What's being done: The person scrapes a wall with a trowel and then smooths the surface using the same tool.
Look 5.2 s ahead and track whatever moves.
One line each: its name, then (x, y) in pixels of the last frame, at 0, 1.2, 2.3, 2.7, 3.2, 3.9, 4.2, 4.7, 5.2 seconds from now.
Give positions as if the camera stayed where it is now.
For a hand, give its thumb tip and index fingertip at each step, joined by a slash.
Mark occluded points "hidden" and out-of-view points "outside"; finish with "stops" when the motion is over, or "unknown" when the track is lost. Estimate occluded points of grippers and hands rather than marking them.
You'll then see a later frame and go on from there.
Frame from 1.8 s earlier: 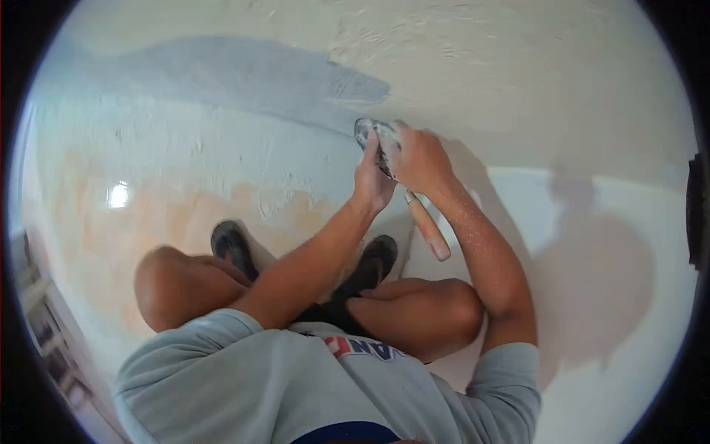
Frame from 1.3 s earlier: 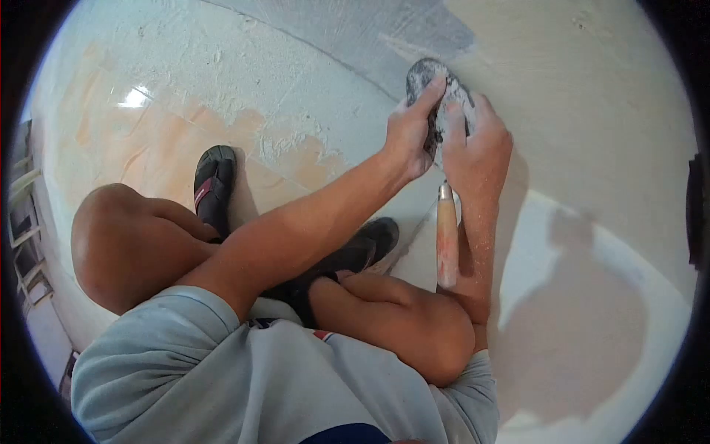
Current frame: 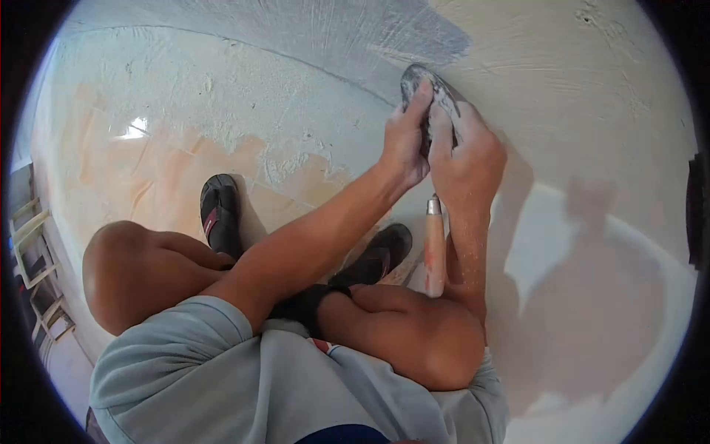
metal trowel with wooden handle: (430, 122) (430, 121) (430, 122) (420, 109) (425, 116) (420, 109) (428, 112) (384, 90) (427, 109)
left hand: (421, 84)/(439, 95) (402, 77)/(439, 96) (407, 81)/(443, 102) (413, 76)/(441, 91) (414, 81)/(437, 98) (413, 77)/(431, 91) (416, 90)/(434, 104) (373, 68)/(410, 85) (417, 77)/(442, 106)
right hand: (442, 108)/(445, 120) (448, 112)/(455, 127) (447, 114)/(454, 126) (438, 99)/(446, 115) (441, 112)/(452, 128) (438, 103)/(448, 117) (443, 104)/(449, 118) (395, 78)/(401, 85) (438, 92)/(438, 104)

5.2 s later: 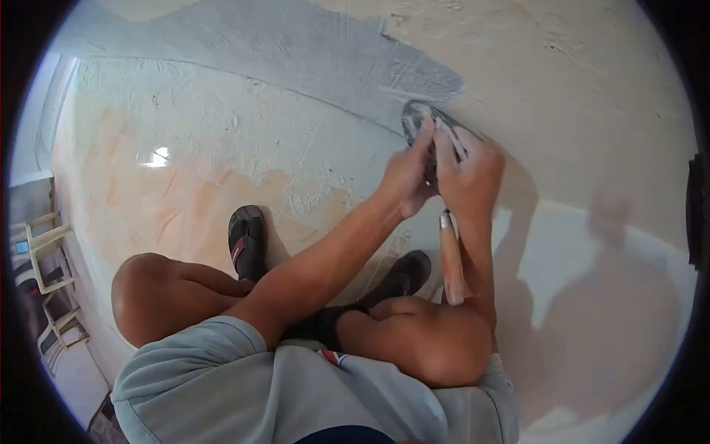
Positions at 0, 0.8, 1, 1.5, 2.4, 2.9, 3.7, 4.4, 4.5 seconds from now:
metal trowel with wooden handle: (434, 147) (448, 150) (441, 146) (440, 150) (446, 153) (432, 142) (455, 157) (437, 155) (435, 153)
left hand: (424, 118)/(448, 141) (439, 123)/(454, 142) (435, 121)/(457, 137) (434, 123)/(447, 135) (439, 125)/(464, 142) (425, 118)/(470, 132) (451, 124)/(470, 141) (426, 123)/(437, 136) (424, 123)/(439, 136)
right hand: (441, 132)/(442, 142) (461, 142)/(461, 144) (457, 135)/(458, 140) (455, 137)/(454, 140) (464, 147)/(464, 148) (450, 137)/(450, 147) (473, 145)/(469, 133) (449, 151)/(447, 136) (448, 152)/(443, 137)

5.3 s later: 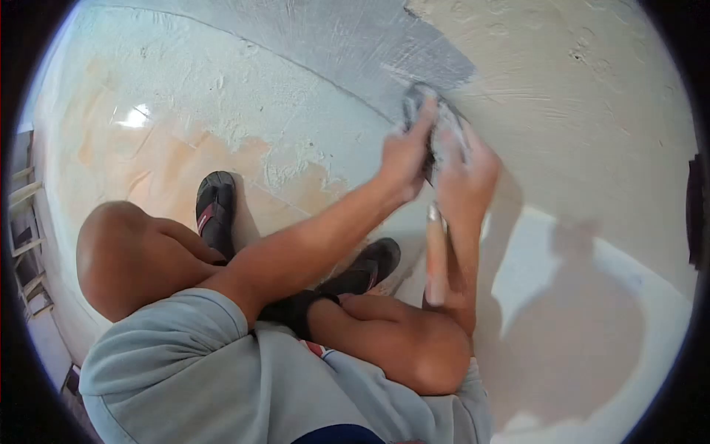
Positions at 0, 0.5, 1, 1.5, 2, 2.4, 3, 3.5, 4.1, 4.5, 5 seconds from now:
metal trowel with wooden handle: (435, 135) (438, 137) (433, 130) (419, 119) (437, 135) (434, 129) (422, 124) (421, 123) (436, 133) (412, 125) (417, 126)
left hand: (428, 102)/(440, 122) (433, 105)/(441, 123) (426, 97)/(439, 114) (413, 87)/(434, 107) (433, 99)/(443, 119) (428, 97)/(444, 115) (411, 91)/(440, 114) (415, 93)/(429, 114) (429, 97)/(438, 113) (410, 93)/(422, 109) (414, 94)/(419, 111)
right hand: (452, 130)/(447, 117) (458, 130)/(452, 117) (449, 126)/(447, 112) (441, 111)/(433, 101) (458, 132)/(454, 117) (458, 123)/(451, 111) (443, 116)/(439, 103) (440, 118)/(434, 102) (450, 122)/(446, 110) (432, 119)/(428, 114) (433, 127)/(432, 119)

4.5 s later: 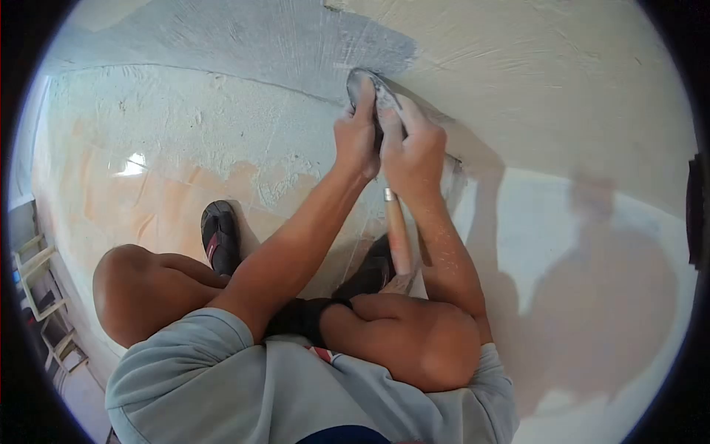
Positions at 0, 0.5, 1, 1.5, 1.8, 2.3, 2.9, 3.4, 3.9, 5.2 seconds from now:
metal trowel with wooden handle: (378, 118) (385, 117) (358, 107) (357, 110) (357, 110) (356, 110) (366, 112) (366, 112) (363, 108) (359, 105)
left hand: (370, 85)/(387, 99) (374, 86)/(385, 101) (350, 77)/(367, 91) (350, 84)/(367, 98) (351, 84)/(369, 98) (349, 85)/(369, 102) (354, 86)/(375, 95) (353, 85)/(375, 99) (350, 81)/(373, 96) (354, 76)/(375, 92)
right hand: (392, 108)/(390, 103) (397, 115)/(396, 107) (368, 98)/(368, 88) (365, 104)/(363, 95) (369, 108)/(368, 94) (357, 104)/(355, 89) (367, 103)/(366, 92) (369, 102)/(365, 88) (368, 100)/(362, 84) (365, 96)/(361, 79)

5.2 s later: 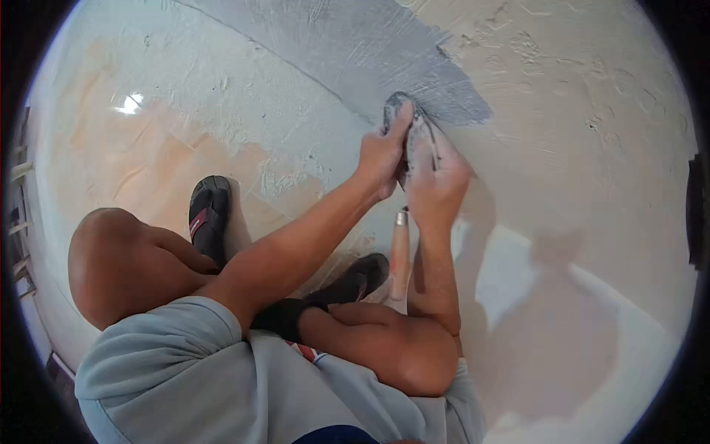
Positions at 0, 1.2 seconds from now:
metal trowel with wooden handle: (409, 140) (421, 149)

